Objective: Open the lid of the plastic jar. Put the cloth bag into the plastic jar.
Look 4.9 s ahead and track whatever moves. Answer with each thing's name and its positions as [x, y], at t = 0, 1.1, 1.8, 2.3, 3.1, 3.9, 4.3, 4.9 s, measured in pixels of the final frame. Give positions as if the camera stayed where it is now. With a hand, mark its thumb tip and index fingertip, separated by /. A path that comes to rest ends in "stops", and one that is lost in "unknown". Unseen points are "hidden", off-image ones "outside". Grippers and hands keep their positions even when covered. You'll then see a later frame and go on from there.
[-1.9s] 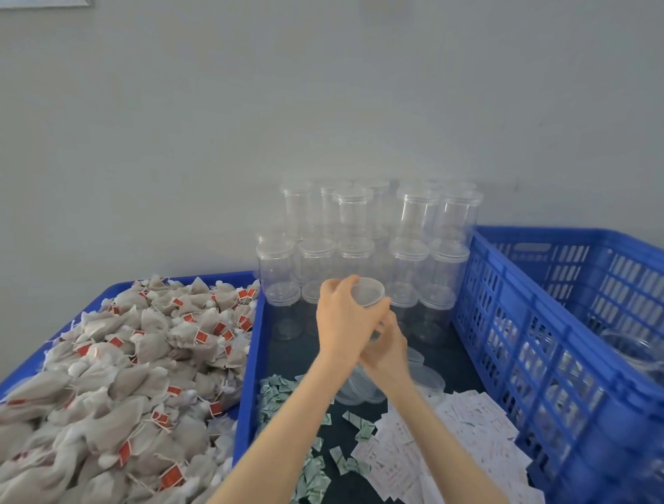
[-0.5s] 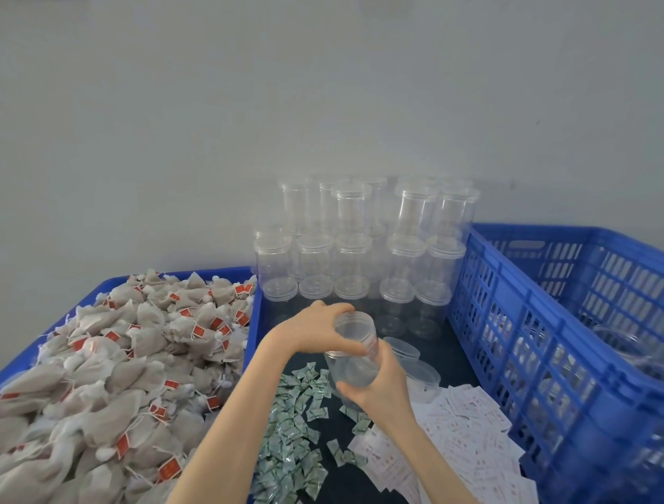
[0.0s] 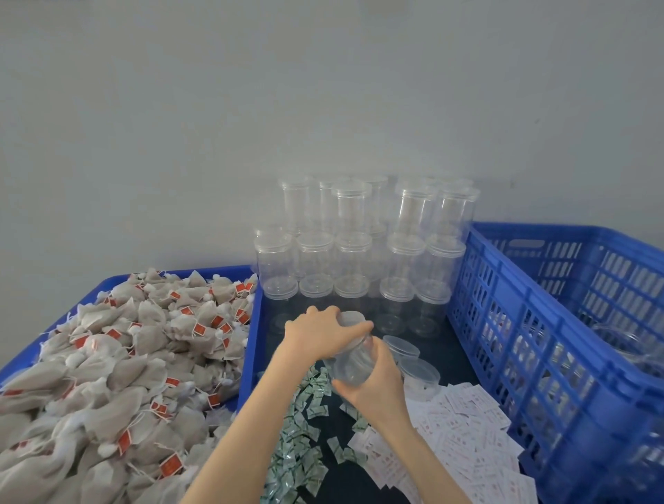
clear plastic jar: [353, 358] [357, 368] [353, 368] [407, 358] [411, 362] [298, 376] [283, 385] [275, 386]
clear round jar lid: [349, 324] [353, 339] [340, 309] [370, 314] hidden hidden hidden hidden
left hand: [370, 324]/[338, 307] [364, 377]/[360, 307] [362, 317]/[333, 299] [388, 325]/[364, 296] [390, 354]/[387, 333] [218, 324]/[219, 309] [185, 342]/[194, 326] [235, 309]/[244, 299]
right hand: [328, 381]/[358, 343] [335, 387]/[371, 339] [335, 394]/[370, 348] [381, 385]/[417, 346] [387, 390]/[418, 354] [276, 410]/[307, 356] [261, 418]/[293, 360] [254, 421]/[283, 367]

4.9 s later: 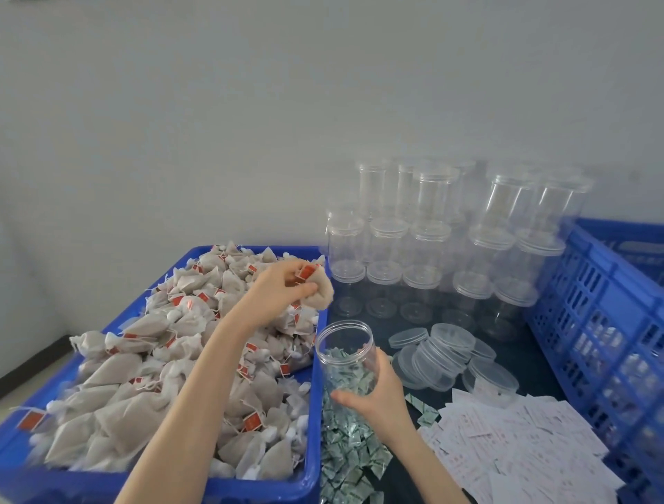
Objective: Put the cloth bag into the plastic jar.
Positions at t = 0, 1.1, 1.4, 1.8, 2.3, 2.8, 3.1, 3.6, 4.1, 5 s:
cloth bag with red tag: [316, 288] [356, 386] [356, 387] [355, 389] hidden hidden hidden hidden hidden hidden
cloth bag with red tag: hidden hidden hidden [345, 315] [358, 364] [353, 378] [355, 381] [352, 384] hidden hidden
cloth bag with red tag: hidden hidden hidden hidden hidden hidden hidden [281, 288] [345, 355] [358, 381]
left hand: [316, 285]/[325, 277] [279, 315]/[287, 297] [283, 294]/[286, 292] [361, 297]/[366, 297] [358, 346]/[358, 354] [308, 295]/[315, 287] [278, 312]/[281, 314] [281, 267]/[288, 267] [352, 339]/[359, 340] [301, 295]/[308, 290]

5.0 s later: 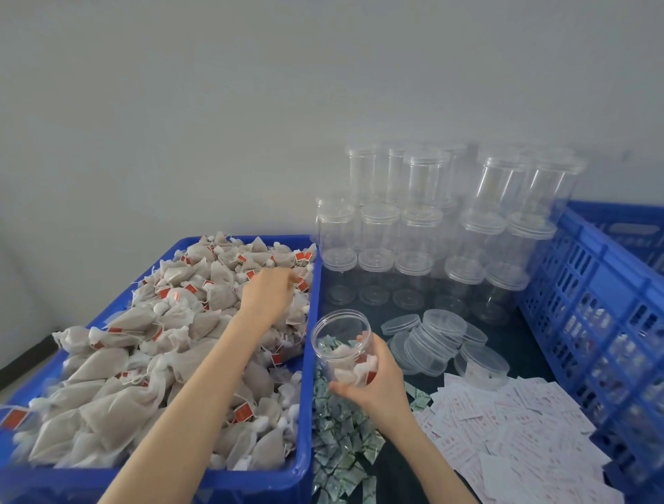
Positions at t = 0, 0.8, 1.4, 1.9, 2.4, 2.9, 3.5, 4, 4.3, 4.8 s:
clear plastic jar: [344, 353] [342, 355] [339, 355] [344, 363] [347, 349] [355, 347] [350, 347] [359, 354] [371, 363] [413, 362]
cloth bag with red tag: hidden [278, 305] [335, 288] [344, 359] [353, 360] [361, 359] [357, 360] hidden hidden hidden
cloth bag with red tag: hidden hidden hidden hidden hidden [297, 302] [347, 312] [360, 351] [376, 360] [418, 359]
left hand: [291, 284]/[298, 280] [284, 288]/[277, 299] [338, 279]/[344, 280] [343, 352]/[352, 350] [296, 314]/[303, 305] [292, 291]/[297, 295] [347, 299]/[353, 292] [357, 334]/[354, 343] [378, 350]/[379, 354] [376, 317]/[383, 319]
right hand: [320, 383]/[350, 338] [326, 395]/[349, 346] [320, 392]/[347, 339] [319, 395]/[344, 339] [326, 386]/[356, 332] [336, 383]/[365, 332] [329, 379]/[361, 332] [333, 383]/[362, 335] [344, 393]/[374, 341] [383, 392]/[425, 349]

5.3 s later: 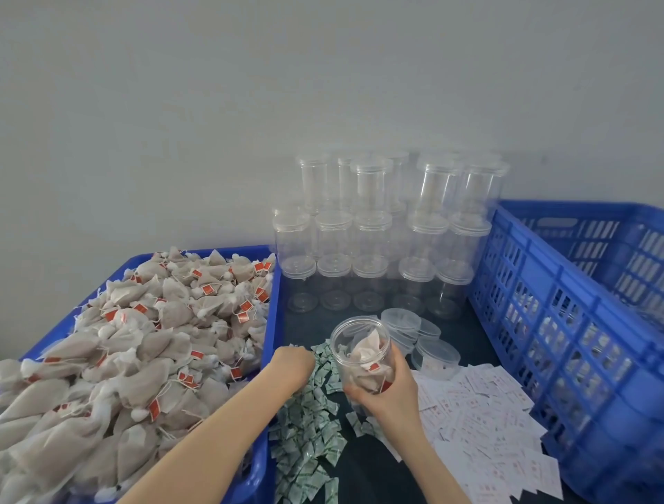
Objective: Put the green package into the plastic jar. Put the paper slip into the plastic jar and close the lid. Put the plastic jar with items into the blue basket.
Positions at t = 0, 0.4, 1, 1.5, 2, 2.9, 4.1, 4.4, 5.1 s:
clear plastic jar: [364, 357] [371, 363] [392, 378] [447, 359] [463, 365] [446, 372] [431, 344] [450, 336] [578, 183]
cloth bag with red tag: [368, 352] [375, 357] [416, 355] [452, 354] [468, 360] hidden hidden hidden hidden
small green packet: hidden [343, 315] [395, 392] [449, 385] [465, 389] [444, 392] [453, 369] [455, 363] [582, 187]
white paper slip: hidden hidden hidden hidden hidden [450, 358] [436, 330] [474, 283] [571, 167]
left hand: [293, 368]/[298, 361] [343, 304]/[345, 306] [395, 366]/[401, 365] [403, 364]/[403, 364] [429, 391]/[426, 391] [450, 355]/[456, 348] [452, 356]/[417, 292] [467, 341]/[429, 276] [457, 326]/[467, 307]
right hand: [341, 389]/[378, 341] [346, 397]/[382, 347] [364, 401]/[396, 348] [418, 388]/[454, 346] [436, 396]/[475, 350] [416, 398]/[448, 355] [413, 342]/[430, 291] [428, 333]/[435, 294] [574, 132]/[589, 131]

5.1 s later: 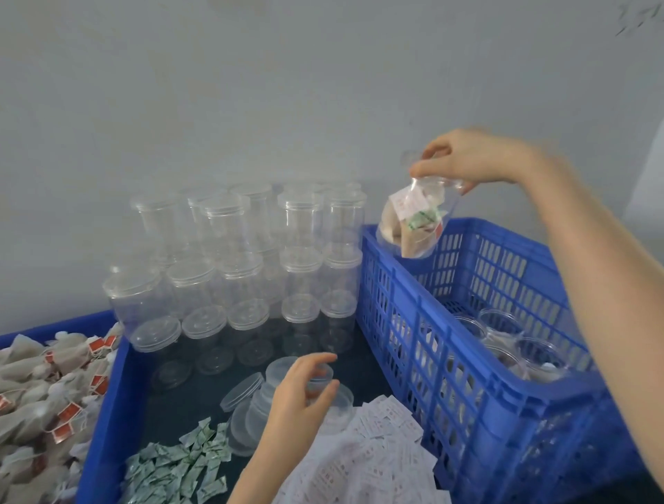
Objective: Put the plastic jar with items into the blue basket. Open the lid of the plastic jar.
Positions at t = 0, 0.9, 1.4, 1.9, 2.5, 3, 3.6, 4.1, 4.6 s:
clear plastic jar: [231, 229] [231, 229] [231, 229] [231, 229] [231, 229] [230, 230] [207, 235] [266, 327] [239, 384]
clear round jar lid: [225, 205] [225, 205] [225, 205] [225, 205] [225, 205] [223, 205] [197, 202] [259, 295] [223, 353]
left hand: [333, 381]/[339, 359] [327, 395]/[337, 382] [311, 389]/[320, 376] [276, 383]/[285, 371] [241, 252]/[188, 235] [252, 242]/[186, 217] [234, 245]/[170, 220] [248, 358]/[236, 309] [252, 362]/[245, 326]
right hand: [404, 169]/[418, 166] [431, 304]/[428, 276] unknown

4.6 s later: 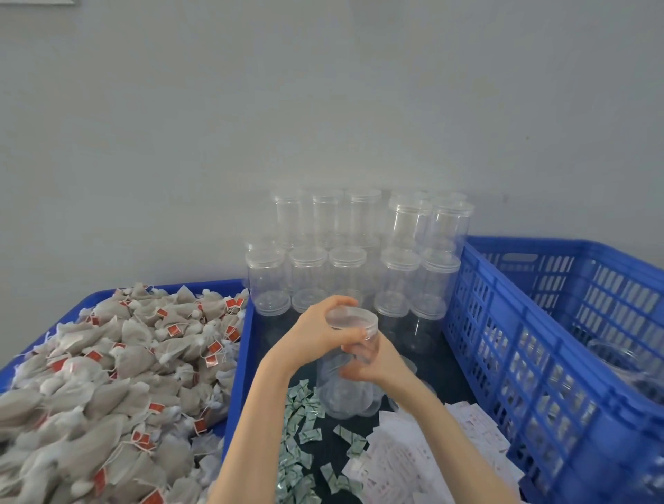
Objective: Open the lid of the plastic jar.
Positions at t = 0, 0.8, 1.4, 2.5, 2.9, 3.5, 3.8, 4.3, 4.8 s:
clear plastic jar: [352, 350] [362, 354] [362, 372] [353, 398] [356, 416] [358, 400] [351, 401] [358, 397] [353, 393]
clear round jar lid: [352, 319] [363, 329] [364, 345] [344, 369] [352, 385] [356, 371] [349, 364] [354, 362] [335, 333]
left hand: [370, 332]/[364, 303] [345, 353]/[331, 301] [369, 378]/[337, 311] [377, 368]/[328, 331] [369, 410]/[339, 340] [388, 389]/[347, 331] [374, 374]/[347, 327] [382, 366]/[339, 319] [354, 334]/[316, 317]
right hand: [339, 375]/[341, 328] [330, 378]/[369, 332] [331, 388]/[365, 351] [337, 408]/[357, 366] [331, 452]/[352, 383] [334, 409]/[365, 367] [322, 419]/[351, 363] [325, 409]/[369, 360] [326, 420]/[366, 363]

